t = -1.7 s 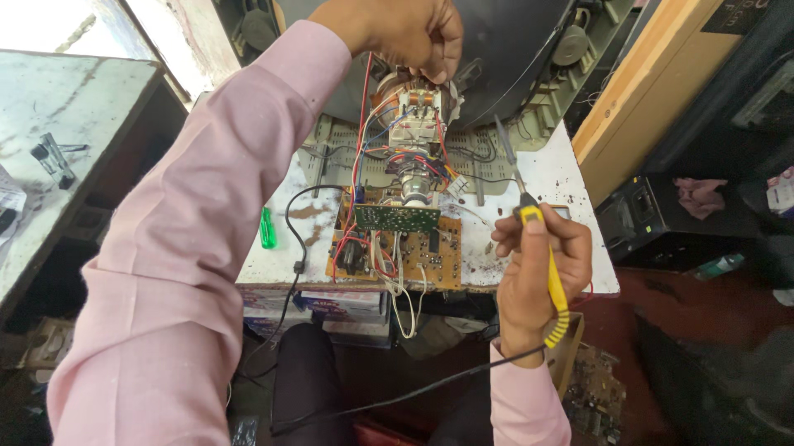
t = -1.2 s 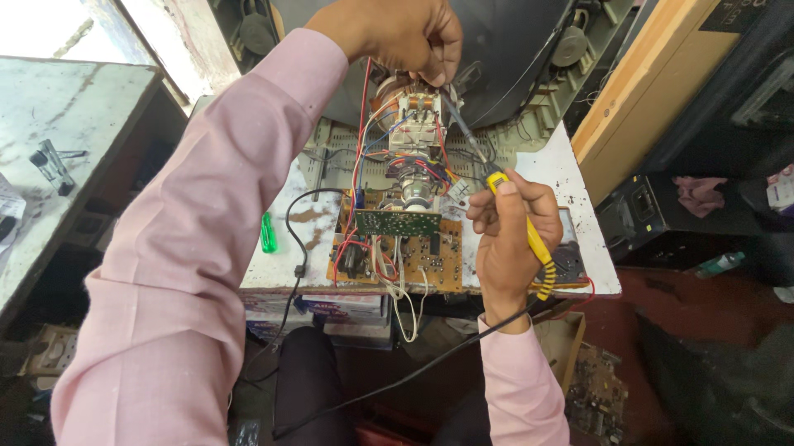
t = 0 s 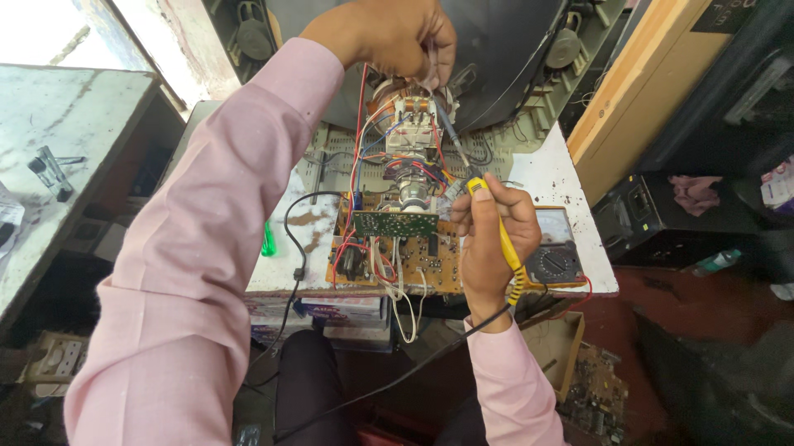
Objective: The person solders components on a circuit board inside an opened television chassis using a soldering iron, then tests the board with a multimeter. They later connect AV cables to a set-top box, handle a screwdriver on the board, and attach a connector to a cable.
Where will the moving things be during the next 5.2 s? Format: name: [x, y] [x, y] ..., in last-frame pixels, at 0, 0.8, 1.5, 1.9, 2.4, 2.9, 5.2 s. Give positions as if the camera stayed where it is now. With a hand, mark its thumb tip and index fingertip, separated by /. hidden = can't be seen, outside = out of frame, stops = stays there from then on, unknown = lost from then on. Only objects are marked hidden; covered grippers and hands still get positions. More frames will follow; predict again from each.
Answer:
yellow soldering iron: [476, 186] [465, 190] [462, 192] [462, 192] [462, 192] [489, 201] [401, 307]
left hand: [417, 76]/[438, 81] [424, 85]/[436, 83] [422, 88]/[433, 84] [424, 89]/[435, 84] [423, 87]/[436, 83] [424, 87]/[436, 83] [333, 293]/[334, 285]
right hand: [483, 194]/[485, 182] [468, 200]/[474, 187] [463, 200]/[468, 191] [464, 201]/[470, 191] [463, 202]/[470, 190] [491, 212]/[499, 201] [384, 303]/[406, 281]

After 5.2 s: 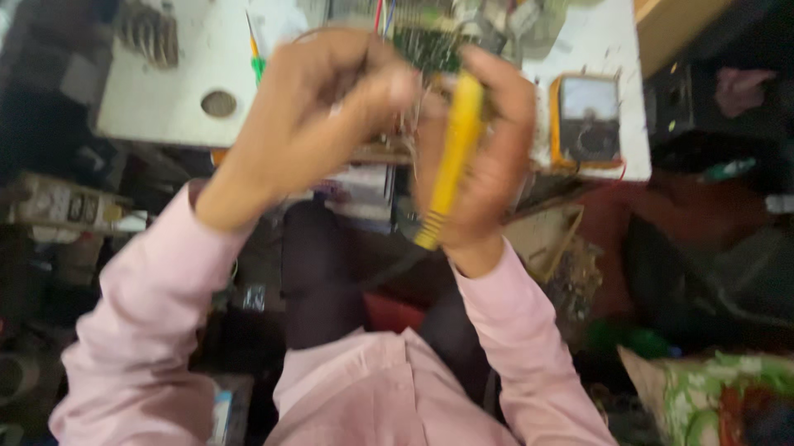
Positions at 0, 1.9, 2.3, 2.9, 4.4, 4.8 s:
black power plug with cord: hidden hidden hidden [330, 266] [79, 184] [70, 179]

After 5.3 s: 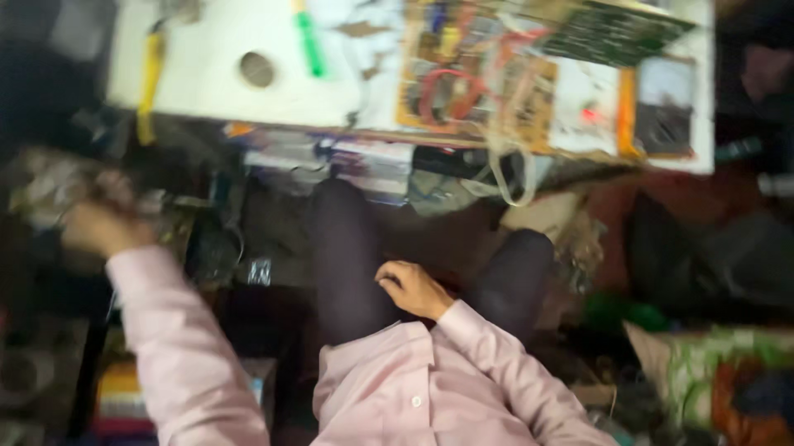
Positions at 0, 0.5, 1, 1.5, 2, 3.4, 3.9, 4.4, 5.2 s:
right hand: [383, 281]/[381, 277] [415, 283]/[413, 274] [521, 280]/[550, 263] [505, 258]/[559, 238] [507, 253]/[557, 234] [503, 257]/[542, 229] [514, 243]/[529, 236] [531, 38]/[521, 28] [489, 40]/[474, 21]

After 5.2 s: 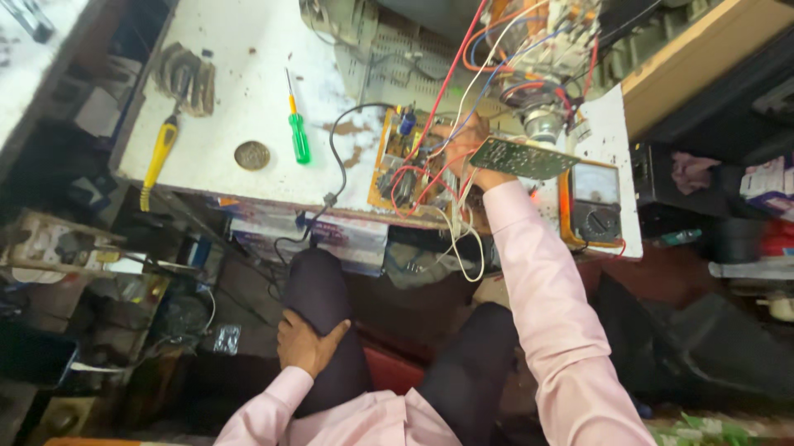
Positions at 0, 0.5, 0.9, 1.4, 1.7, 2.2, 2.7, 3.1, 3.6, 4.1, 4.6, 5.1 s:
left hand: [348, 324]/[282, 310] [349, 327]/[282, 312] [349, 330]/[283, 316] [349, 330]/[284, 316] [350, 327]/[288, 315] [349, 329]/[285, 316] [352, 329]/[288, 316] [363, 323]/[301, 310] [365, 321]/[306, 310] [365, 319]/[305, 308] [359, 327]/[295, 312] [357, 334]/[295, 320]
right hand: [440, 144]/[428, 129] [447, 128]/[444, 127] [449, 138]/[447, 136] [530, 263]/[529, 260] [483, 336]/[521, 325] [474, 333]/[522, 322] [474, 333]/[521, 321] [480, 329]/[527, 319] [483, 328]/[529, 319] [481, 327]/[528, 317] [478, 333]/[528, 321] [480, 338]/[529, 327]

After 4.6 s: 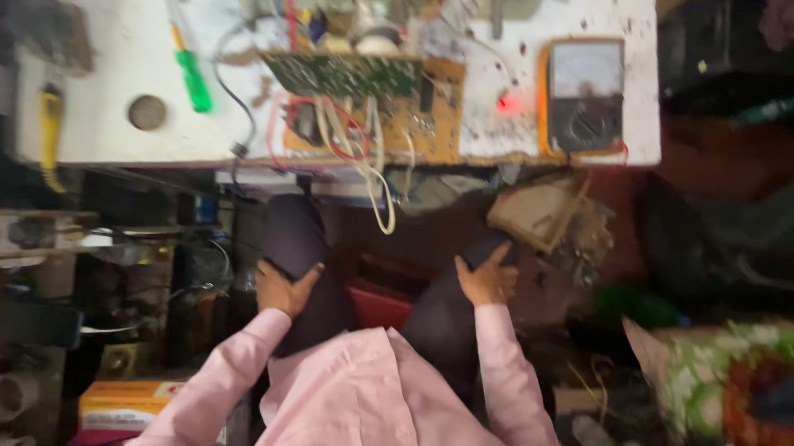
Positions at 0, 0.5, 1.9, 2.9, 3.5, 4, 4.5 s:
brown circuit board with wires: [372, 111] [372, 111] [372, 111] [349, 118] [347, 127] [348, 157] [354, 162]
left hand: [320, 267]/[257, 258] [318, 275]/[257, 266] [312, 271]/[255, 260] [327, 256]/[324, 253] [375, 221]/[382, 224] [352, 241]/[352, 252] [343, 246]/[341, 261]
right hand: [457, 259]/[514, 242] [458, 265]/[514, 248] [450, 257]/[474, 243] [399, 209]/[403, 192] [384, 226]/[387, 219] [355, 262]/[357, 253] [366, 275]/[370, 272]

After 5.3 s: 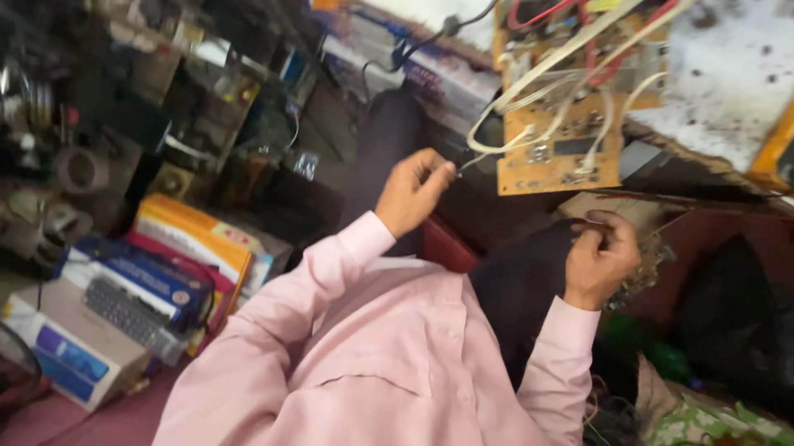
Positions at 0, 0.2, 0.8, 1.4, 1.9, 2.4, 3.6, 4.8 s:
brown circuit board with wires: [573, 87] [573, 87] [573, 87] [573, 87] [573, 87] [573, 87] [555, 94] [558, 92]
green-handled screwdriver: hidden hidden outside [307, 74] [460, 288] outside [779, 92] [749, 85]
left hand: [448, 169]/[446, 179] [406, 162]/[406, 170] outside [309, 91]/[305, 56] [458, 311]/[449, 281] [470, 227]/[456, 219] [501, 189]/[497, 204] [499, 190]/[490, 208]
right hand: [594, 227]/[591, 214] [496, 229]/[491, 222] [380, 178]/[376, 166] [435, 261]/[432, 244] [454, 276]/[461, 262] [754, 117]/[770, 112] [704, 81]/[707, 83] [692, 83]/[698, 82]

